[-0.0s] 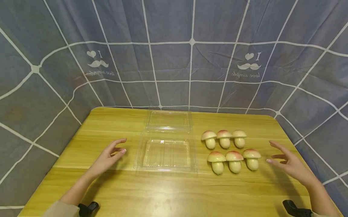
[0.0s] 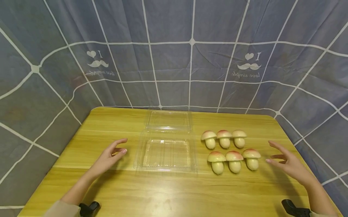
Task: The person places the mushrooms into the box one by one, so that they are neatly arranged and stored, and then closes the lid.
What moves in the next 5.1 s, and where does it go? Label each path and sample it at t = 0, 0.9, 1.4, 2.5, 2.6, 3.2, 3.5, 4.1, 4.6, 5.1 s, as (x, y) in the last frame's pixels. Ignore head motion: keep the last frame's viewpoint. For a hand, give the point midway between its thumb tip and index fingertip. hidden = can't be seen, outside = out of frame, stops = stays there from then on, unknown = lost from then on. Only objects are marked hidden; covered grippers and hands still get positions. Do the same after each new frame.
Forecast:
cream toy mushroom with reddish cap: (252, 159) (252, 159) (252, 159) (252, 158) (252, 158) (254, 153) (254, 149) (243, 140) (232, 136) (211, 137)
left hand: (124, 145) (133, 149) (135, 150) stops
right hand: (266, 150) (256, 155) (253, 156) (253, 156) (253, 156) (256, 151) (256, 146) (245, 138) (234, 134) (212, 135)

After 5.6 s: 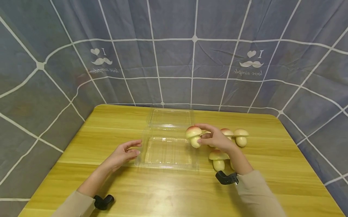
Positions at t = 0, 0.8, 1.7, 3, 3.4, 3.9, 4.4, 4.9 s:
cream toy mushroom with reddish cap: (194, 136) (173, 139) (160, 141) (156, 141) stops
right hand: (195, 134) (172, 136) (158, 139) (154, 139) (154, 138) (155, 138) (158, 139) (160, 141)

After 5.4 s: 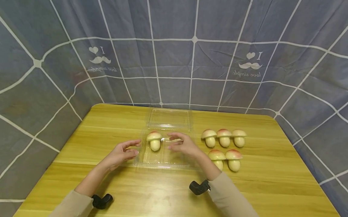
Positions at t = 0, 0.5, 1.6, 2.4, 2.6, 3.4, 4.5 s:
right hand: (166, 141) (177, 141) (205, 143) (225, 146) (230, 146) (245, 149) (240, 156)

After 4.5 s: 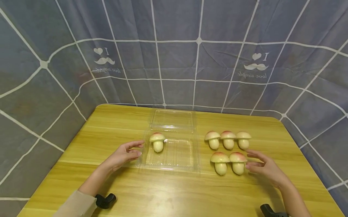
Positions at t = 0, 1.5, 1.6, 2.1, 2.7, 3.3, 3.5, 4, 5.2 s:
cream toy mushroom with reddish cap: (238, 163) (238, 162) (238, 162) (239, 163) (229, 161) (228, 161) (228, 161) (229, 161) (232, 153)
right hand: (244, 158) (240, 160) (240, 160) (240, 161) (240, 159) (228, 158) (229, 158) (230, 158) (232, 150)

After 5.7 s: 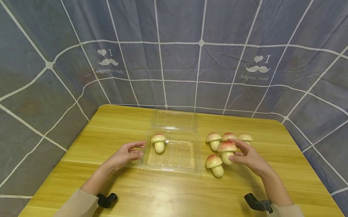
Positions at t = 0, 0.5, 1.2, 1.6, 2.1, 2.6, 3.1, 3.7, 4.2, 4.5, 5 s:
cream toy mushroom with reddish cap: (227, 152) (220, 149) (209, 146) (201, 144) (191, 143) (184, 143) (180, 142) (177, 143) stops
right hand: (227, 149) (220, 146) (208, 143) (200, 142) (190, 140) (183, 140) (179, 139) (175, 141) stops

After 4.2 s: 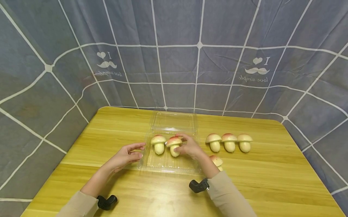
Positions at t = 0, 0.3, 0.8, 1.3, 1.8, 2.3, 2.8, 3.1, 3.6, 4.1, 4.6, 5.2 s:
right hand: (173, 143) (172, 144) (172, 142) (173, 143) (172, 142) (173, 141) (176, 140) (180, 139) (187, 139) (201, 141) (216, 143) (221, 151)

